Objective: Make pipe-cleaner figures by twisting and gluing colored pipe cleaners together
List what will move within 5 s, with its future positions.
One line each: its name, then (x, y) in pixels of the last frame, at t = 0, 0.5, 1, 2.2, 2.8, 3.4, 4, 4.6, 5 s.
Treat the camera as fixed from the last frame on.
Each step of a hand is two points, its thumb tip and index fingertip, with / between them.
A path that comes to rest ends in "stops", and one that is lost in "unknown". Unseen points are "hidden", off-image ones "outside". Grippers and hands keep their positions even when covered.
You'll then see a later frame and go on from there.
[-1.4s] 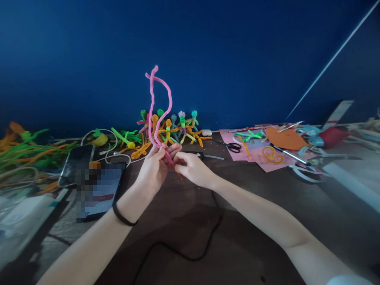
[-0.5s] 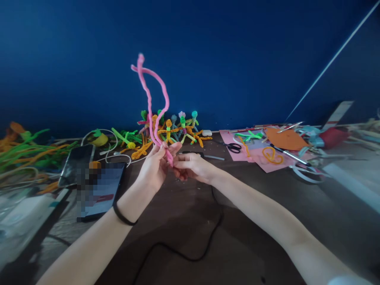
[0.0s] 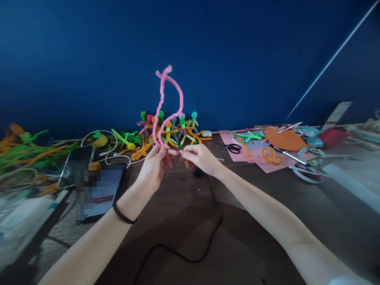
pink pipe cleaners: (165, 117) (207, 141) (201, 137) (180, 152) (172, 157) (167, 159) (163, 162) (163, 165) (163, 167)
left hand: (166, 147)/(168, 148) (187, 164)/(186, 168) (182, 168)/(183, 174) (175, 160)/(175, 166) (163, 150)/(163, 160) (159, 145)/(160, 152) (158, 141)/(158, 147) (155, 144)/(158, 148) (157, 147)/(162, 149)
right hand: (179, 154)/(181, 162) (189, 141)/(188, 145) (193, 134)/(193, 144) (182, 145)/(183, 151) (181, 152)/(179, 160) (172, 171)/(169, 168) (163, 176)/(165, 178) (159, 182)/(158, 189) (156, 188)/(153, 186)

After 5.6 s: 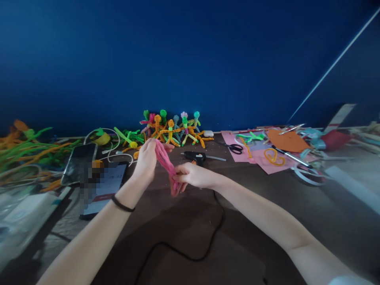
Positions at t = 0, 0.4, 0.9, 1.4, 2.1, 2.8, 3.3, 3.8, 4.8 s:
pink pipe cleaners: (169, 166) (170, 157) (170, 154) (168, 151) (166, 155) (166, 156) (163, 155) (163, 157) (166, 159)
left hand: (157, 142)/(163, 145) (152, 136)/(158, 142) (157, 137)/(160, 135) (162, 140)/(163, 130) (162, 143)/(161, 138) (157, 140)/(160, 133) (154, 139)/(155, 131) (154, 142)/(154, 133) (163, 151)/(163, 151)
right hand: (172, 179)/(172, 184) (177, 170)/(179, 174) (177, 171)/(175, 175) (175, 167)/(173, 173) (173, 170)/(171, 175) (172, 171)/(170, 176) (172, 169)/(169, 176) (171, 172)/(169, 179) (170, 174)/(173, 176)

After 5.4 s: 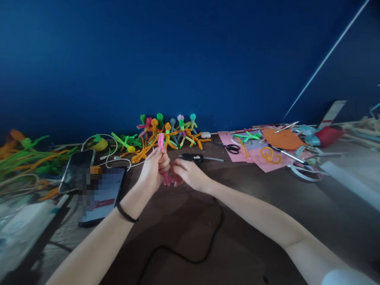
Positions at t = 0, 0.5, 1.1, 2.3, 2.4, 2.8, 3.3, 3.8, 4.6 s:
pink pipe cleaners: (164, 160) (176, 167) (175, 173) (179, 162) (179, 162) (181, 165) (180, 167) (175, 169) (170, 171)
left hand: (165, 149)/(165, 153) (179, 156)/(182, 160) (178, 153)/(176, 154) (176, 158)/(177, 156) (176, 159)/(178, 157) (176, 158)/(177, 155) (178, 164)/(179, 161) (176, 160)/(176, 160) (180, 163)/(181, 160)
right hand: (173, 168)/(173, 174) (182, 150)/(180, 151) (181, 156)/(178, 156) (188, 152)/(180, 150) (187, 154)/(179, 153) (185, 162)/(180, 161) (187, 164)/(181, 163) (186, 167)/(181, 170) (186, 155)/(171, 150)

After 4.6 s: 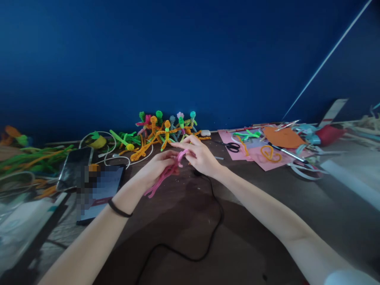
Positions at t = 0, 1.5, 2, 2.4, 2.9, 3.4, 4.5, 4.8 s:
pink pipe cleaners: (169, 169) (179, 165) (179, 163) (178, 162) (174, 163) (175, 163) (180, 161) (182, 167)
left hand: (180, 161)/(181, 157) (182, 164)/(181, 171) (179, 162)/(179, 169) (179, 161)/(177, 168) (173, 161)/(172, 168) (177, 161)/(176, 168) (173, 159)/(176, 158) (173, 160)/(175, 159)
right hand: (186, 153)/(170, 147) (181, 163)/(181, 168) (180, 163)/(186, 166) (179, 160)/(181, 163) (183, 161)/(175, 160) (181, 159)/(177, 162) (178, 157)/(180, 158) (175, 156)/(180, 163)

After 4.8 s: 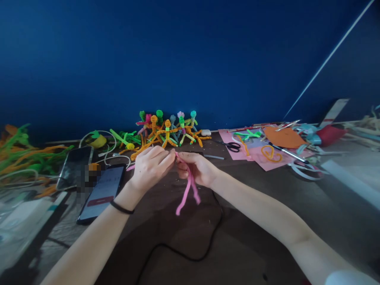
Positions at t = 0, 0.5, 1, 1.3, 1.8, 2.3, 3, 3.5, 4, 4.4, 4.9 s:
pink pipe cleaners: (183, 166) (186, 171) (183, 168) (185, 169) (182, 170) (165, 166) (156, 162) (166, 175) (168, 175) (168, 174) (176, 175)
left hand: (174, 159)/(175, 158) (176, 153)/(180, 149) (181, 150)/(186, 147) (182, 150)/(188, 146) (182, 149)/(187, 154) (165, 138)/(170, 145) (156, 135)/(160, 141) (181, 161)/(181, 165) (184, 167)/(181, 175) (183, 163)/(182, 176) (188, 163)/(192, 171)
right hand: (176, 155)/(180, 162) (178, 150)/(181, 162) (178, 151)/(183, 164) (179, 151)/(184, 163) (174, 154)/(179, 166) (164, 177)/(171, 188) (169, 186)/(170, 195) (182, 157)/(182, 159) (184, 165)/(190, 170) (185, 167)/(190, 174) (184, 154)/(192, 166)

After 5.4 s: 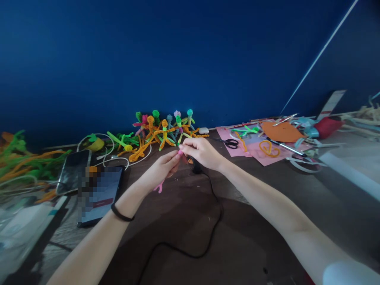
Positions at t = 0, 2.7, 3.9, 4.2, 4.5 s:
pink pipe cleaners: (172, 168) (171, 151) (169, 151) (170, 150) (167, 161)
long curled orange pipe cleaner: (269, 149) (269, 149) (263, 150) (240, 136) (202, 140)
green pipe-cleaner figure: (246, 131) hidden (215, 139) (215, 139) hidden
left hand: (183, 155)/(183, 163) (170, 154)/(171, 163) (168, 153)/(171, 162) (169, 154)/(171, 162) (175, 157)/(176, 160)

